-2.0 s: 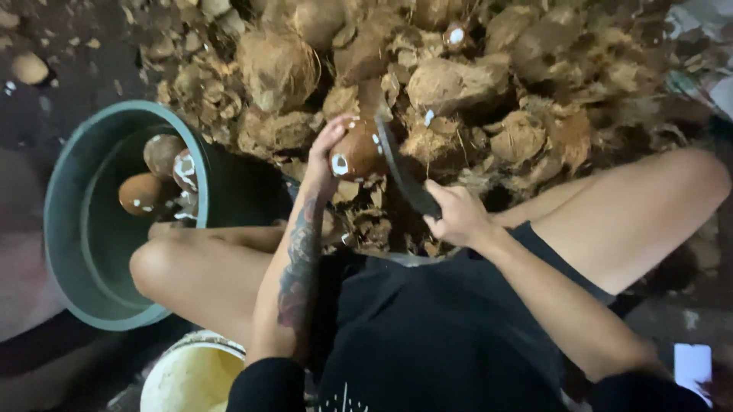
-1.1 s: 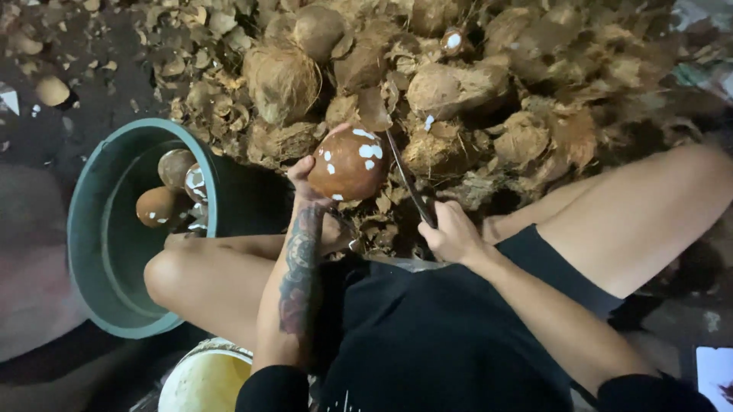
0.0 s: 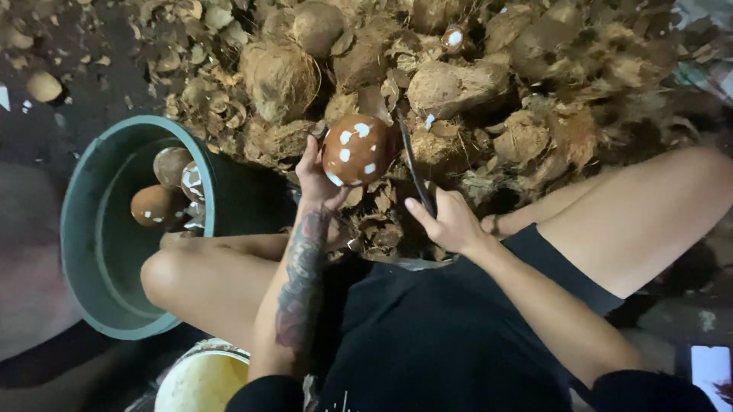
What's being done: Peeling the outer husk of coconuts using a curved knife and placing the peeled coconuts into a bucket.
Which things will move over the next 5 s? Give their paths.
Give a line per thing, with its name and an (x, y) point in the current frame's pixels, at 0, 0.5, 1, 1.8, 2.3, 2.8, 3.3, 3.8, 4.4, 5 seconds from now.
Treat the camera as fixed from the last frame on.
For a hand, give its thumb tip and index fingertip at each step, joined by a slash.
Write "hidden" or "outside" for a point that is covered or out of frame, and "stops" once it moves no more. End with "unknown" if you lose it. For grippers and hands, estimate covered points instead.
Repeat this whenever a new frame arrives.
brown shelled coconut with white spots: (357, 150) (362, 162) (377, 149) (361, 149) (373, 152) (369, 144) (373, 163) (374, 148) (370, 155) (320, 136)
curved knife: (415, 172) (417, 168) (405, 168) (397, 163) (428, 174) (446, 159) (409, 162) (419, 149) (416, 126) (398, 84)
left hand: (316, 136)/(344, 132) (335, 129)/(362, 136) (333, 125)/(374, 135) (327, 135)/(356, 131) (323, 135)/(354, 131) (293, 129)/(353, 109) (324, 137)/(355, 135) (322, 132)/(366, 126) (326, 135)/(357, 125) (298, 130)/(325, 114)
right hand: (408, 205)/(430, 215) (412, 198)/(424, 211) (402, 215)/(413, 201) (400, 214)/(414, 203) (425, 191)/(426, 217) (438, 182)/(440, 208) (411, 202)/(429, 200) (415, 183)/(429, 194) (406, 149)/(425, 159) (406, 120)/(416, 97)

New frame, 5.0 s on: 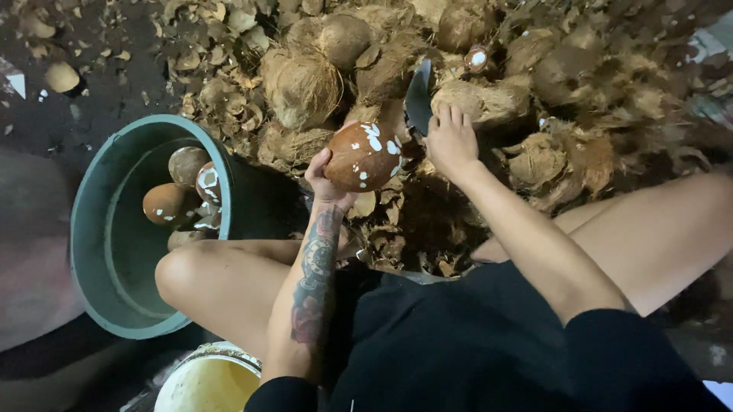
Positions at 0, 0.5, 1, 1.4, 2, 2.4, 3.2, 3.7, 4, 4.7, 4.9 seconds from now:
brown shelled coconut with white spots: (362, 157) (370, 158) (357, 127) (395, 65) (384, 82) (177, 187) stops
curved knife: (419, 103) (474, 146) stops
tan fibrous coconut: (536, 161) (536, 161) (536, 161) (536, 161) (536, 161) (536, 161) (536, 161) (559, 168) (558, 171) (568, 171) (606, 168)
left hand: (322, 143)/(350, 129) (337, 149)/(358, 121) (311, 108)/(346, 88) (252, 104)/(277, 64) (309, 175)/(286, 155) (305, 172)/(282, 151) (383, 199)/(384, 168) (359, 215)/(356, 183) (367, 204)/(364, 170) (382, 194)/(376, 169) (398, 193)/(395, 170)
right hand: (423, 137)/(434, 116) (404, 131)/(410, 129) (354, 172)/(364, 88) (390, 88)/(423, 14) (402, 110)/(385, 67) (421, 102)/(405, 61) (587, 159)/(579, 149) (541, 190)/(542, 140) (555, 179)/(540, 144) (541, 192)/(575, 143) (562, 185)/(619, 142)

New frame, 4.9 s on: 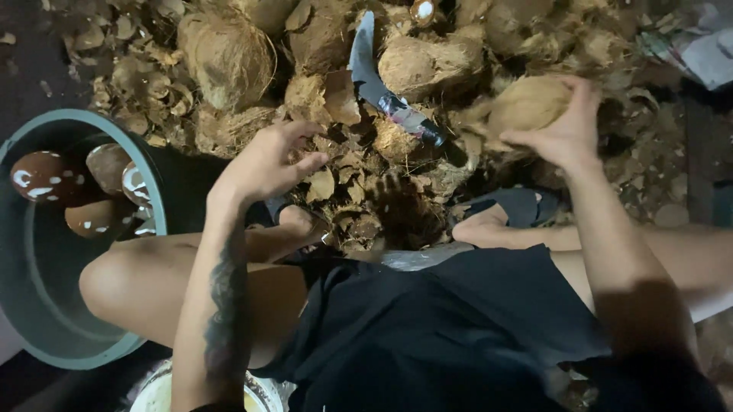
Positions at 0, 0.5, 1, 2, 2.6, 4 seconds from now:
tan fibrous coconut: (534, 111) (400, 143) (363, 151) (348, 125) (304, 108) (374, 153)
tuft of coconut husk: hidden (385, 79) (347, 107) (305, 94) (236, 67) (405, 95)
left hand: (324, 160)/(321, 133) (386, 196)/(374, 80) (382, 179)/(359, 105) (367, 145)/(309, 96) (287, 124)/(285, 81) (385, 188)/(383, 118)
right hand: (502, 135)/(555, 84) (469, 91)/(418, 89) (371, 125)/(378, 98) (376, 112)/(384, 103) (366, 104)/(361, 91) (407, 69)/(411, 83)

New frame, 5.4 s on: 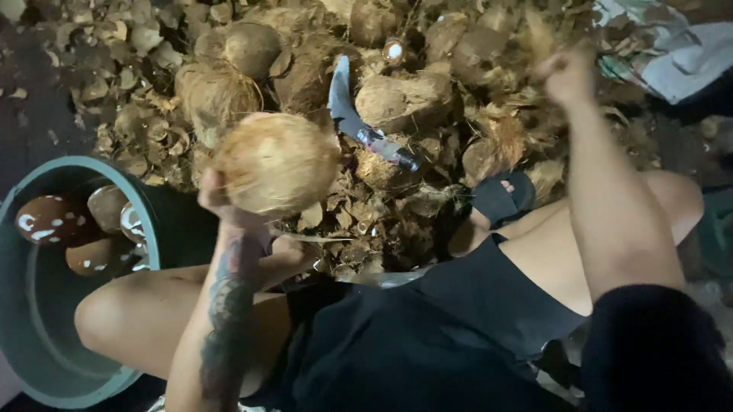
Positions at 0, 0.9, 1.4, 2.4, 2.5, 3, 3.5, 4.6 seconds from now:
curved knife: (355, 124) (336, 125) (308, 187) (317, 226) (360, 243) (343, 231) (339, 249) (329, 238)
tan fibrous coconut: (276, 165) (301, 175) (307, 178) (304, 179) (301, 180) (294, 172) (315, 184) (315, 186)
left hand: (258, 167)/(273, 125) (252, 165)/(285, 153) (265, 170)/(297, 161) (269, 169)/(291, 164) (266, 168)/(290, 163) (245, 168)/(282, 156) (280, 168)/(303, 164) (278, 171)/(302, 164)
right hand: (563, 70)/(556, 54) (364, 158)/(377, 135) (373, 245)/(381, 245) (368, 278)/(380, 290) (364, 288)/(369, 299) (381, 266)/(388, 283) (374, 275)/(385, 286) (381, 272)/(389, 288)

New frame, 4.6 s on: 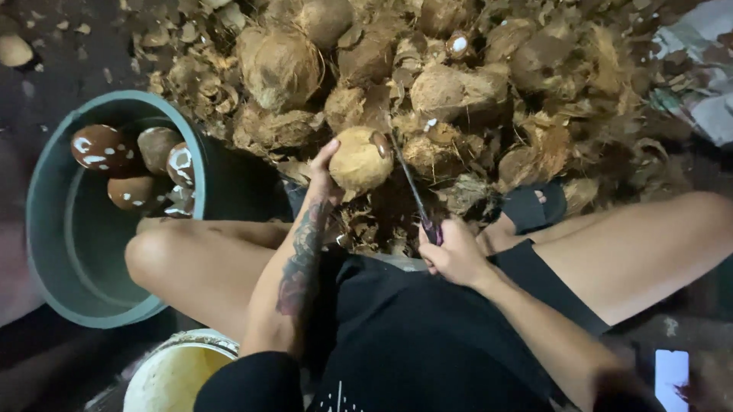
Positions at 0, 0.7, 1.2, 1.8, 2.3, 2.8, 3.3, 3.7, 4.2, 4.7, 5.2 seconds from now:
curved knife: (413, 189) (427, 209) (405, 208) (412, 215) (405, 208) (498, 193) (433, 195) (434, 215) (404, 188) (512, 286) (582, 293)
tan fibrous coconut: (361, 159) (341, 158) (354, 162) (354, 165) (358, 159) (362, 155) (365, 163) (359, 164) (355, 147) (354, 160) (357, 155)
left hand: (331, 137)/(351, 136) (308, 134)/(337, 130) (321, 137)/(346, 135) (318, 136)/(348, 133) (320, 142)/(344, 135) (339, 145)/(352, 131) (334, 139)/(359, 140) (332, 131)/(355, 131) (327, 135)/(356, 138) (322, 132)/(348, 130) (329, 137)/(347, 135)
right hand: (423, 248)/(429, 264) (424, 245)/(429, 250) (416, 250)/(427, 260) (421, 263)/(431, 274) (411, 249)/(418, 258) (434, 300)/(435, 292) (425, 249)/(434, 264) (423, 246)/(429, 262) (421, 230)/(426, 235) (429, 240)/(433, 241) (446, 232)/(446, 241)

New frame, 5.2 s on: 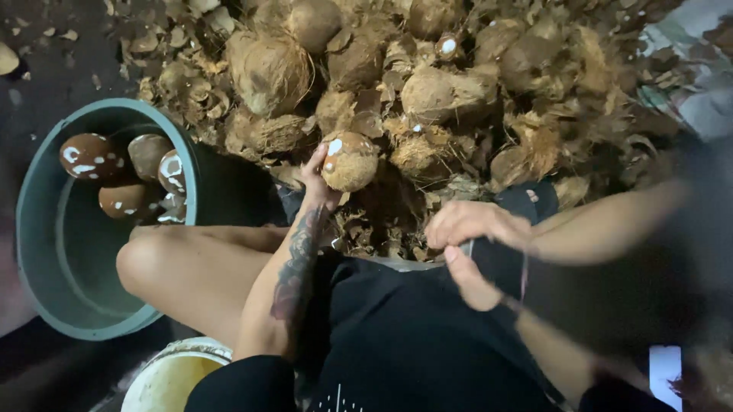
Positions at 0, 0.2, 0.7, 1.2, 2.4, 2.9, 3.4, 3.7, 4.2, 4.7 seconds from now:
curved knife: (573, 298) (402, 198) (446, 242) (571, 313) (387, 197) (501, 299) (408, 196) (547, 306) (451, 235) (451, 231)
left hand: (320, 145)/(339, 142) (311, 142)/(333, 135) (300, 139)/(327, 130) (314, 139)/(342, 139) (316, 140)/(340, 142) (312, 149)/(334, 147) (326, 141)/(349, 139) (324, 142)/(344, 138) (344, 159)/(362, 143) (332, 151)/(353, 134)
right hand: (437, 239)/(437, 248) (414, 244)/(421, 250) (425, 243)/(422, 244) (433, 252)/(430, 240) (410, 246)/(423, 252) (426, 254)/(430, 267) (395, 261)/(403, 270) (427, 257)/(427, 261) (430, 246)/(444, 251) (432, 250)/(436, 248)

